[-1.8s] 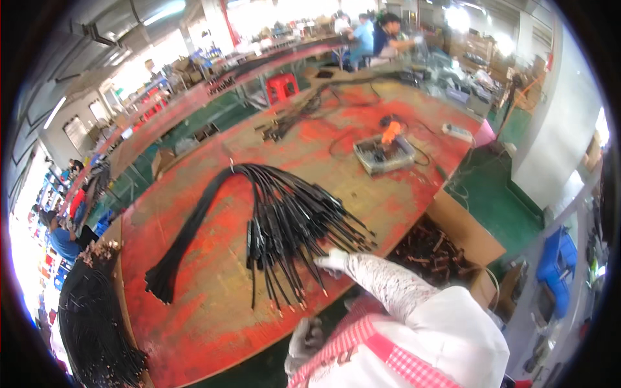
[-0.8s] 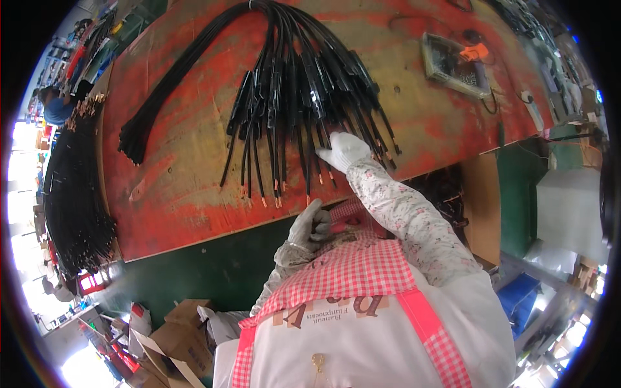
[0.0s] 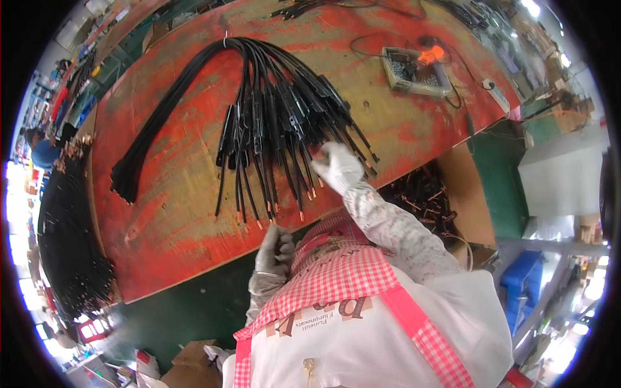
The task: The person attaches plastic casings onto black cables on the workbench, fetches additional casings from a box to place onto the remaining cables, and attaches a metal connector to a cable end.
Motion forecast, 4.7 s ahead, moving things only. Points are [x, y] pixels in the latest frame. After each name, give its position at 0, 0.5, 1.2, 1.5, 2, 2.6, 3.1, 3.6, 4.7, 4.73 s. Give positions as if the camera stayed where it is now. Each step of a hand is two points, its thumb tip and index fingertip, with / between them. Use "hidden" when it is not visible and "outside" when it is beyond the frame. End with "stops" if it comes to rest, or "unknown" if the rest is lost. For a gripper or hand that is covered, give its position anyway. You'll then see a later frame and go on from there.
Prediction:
left hand: [275, 224]/[282, 233] [323, 183]/[332, 190] [349, 178]/[354, 190] [347, 195]/[350, 210] [330, 158]/[337, 174] [348, 167]/[359, 187] [344, 177]/[350, 189] [308, 189]/[311, 195] [341, 195]/[347, 212] [339, 189]/[346, 205]
right hand: [317, 164]/[329, 150] [336, 157]/[345, 154] [324, 155]/[333, 159] [322, 149]/[335, 153] [335, 141]/[344, 147] [331, 146]/[337, 155] [325, 144]/[334, 150] [348, 139]/[354, 146] [362, 142]/[374, 137] [366, 143]/[377, 137]

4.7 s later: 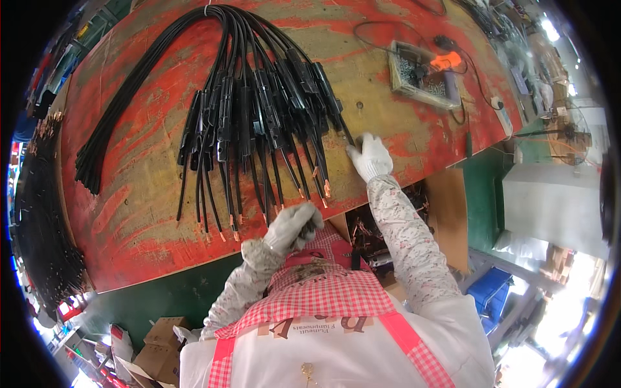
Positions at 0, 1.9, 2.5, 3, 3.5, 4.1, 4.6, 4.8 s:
bundle of black cables with plastic casings: [247, 107] [247, 107] [247, 107] [251, 101] [266, 99] [266, 100] [229, 106] [224, 110]
left hand: [311, 206]/[317, 223] [238, 278]/[237, 275] [173, 228]/[172, 221] [230, 186]/[205, 170] [255, 203]/[258, 197] [130, 100]/[119, 95] [123, 190]/[110, 174] [241, 230]/[251, 201]
right hand: [349, 147]/[363, 141] [348, 215]/[353, 213] [322, 184]/[324, 181] [321, 126]/[349, 114] [322, 117]/[355, 111] [329, 120]/[359, 119] [276, 99]/[306, 88] [276, 116]/[300, 103]

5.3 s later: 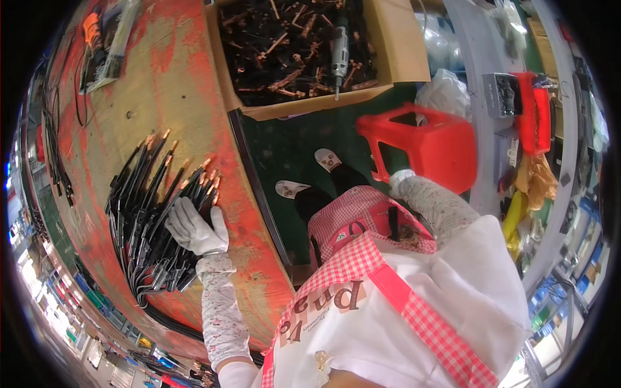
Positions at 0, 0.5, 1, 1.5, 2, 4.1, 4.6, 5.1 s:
bundle of black cables with plastic casings: [150, 238] [159, 225] [150, 236] [149, 230] [135, 244] stops
red plastic stool: [427, 147] [436, 146] [361, 165] [280, 168] hidden hidden hidden hidden
left hand: [216, 206]/[185, 196] [212, 204]/[185, 192] [219, 201]/[191, 192] [235, 203]/[206, 191] [128, 305]/[106, 322] [102, 219]/[92, 218] [165, 161]/[151, 162] [178, 160]/[163, 164]
right hand: [391, 191]/[394, 186] [414, 170]/[406, 163] [321, 180]/[312, 169] [297, 92]/[311, 90] [302, 106]/[299, 93] outside [248, 27]/[245, 9] [239, 12]/outside

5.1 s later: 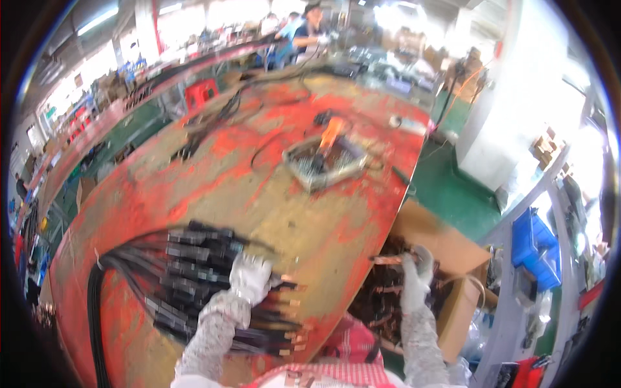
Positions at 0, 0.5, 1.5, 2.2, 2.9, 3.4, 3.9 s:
bundle of black cables with plastic casings: [194, 281] [193, 283] [185, 269] [184, 277] stops
copper and black metal connector: [390, 260] [356, 263] [286, 261] [321, 277] [296, 263] [290, 264] [290, 267]
left hand: [275, 281]/[266, 270] [281, 303]/[278, 281] [278, 267]/[276, 260] [280, 263]/[284, 255] [283, 264]/[285, 261] [279, 266]/[280, 258] [278, 271]/[277, 267]
right hand: [409, 255]/[416, 248] [371, 267]/[370, 258] [284, 270]/[291, 252] [323, 263]/[324, 259] [295, 273]/[297, 257] [294, 273]/[292, 259] [292, 275]/[290, 261]

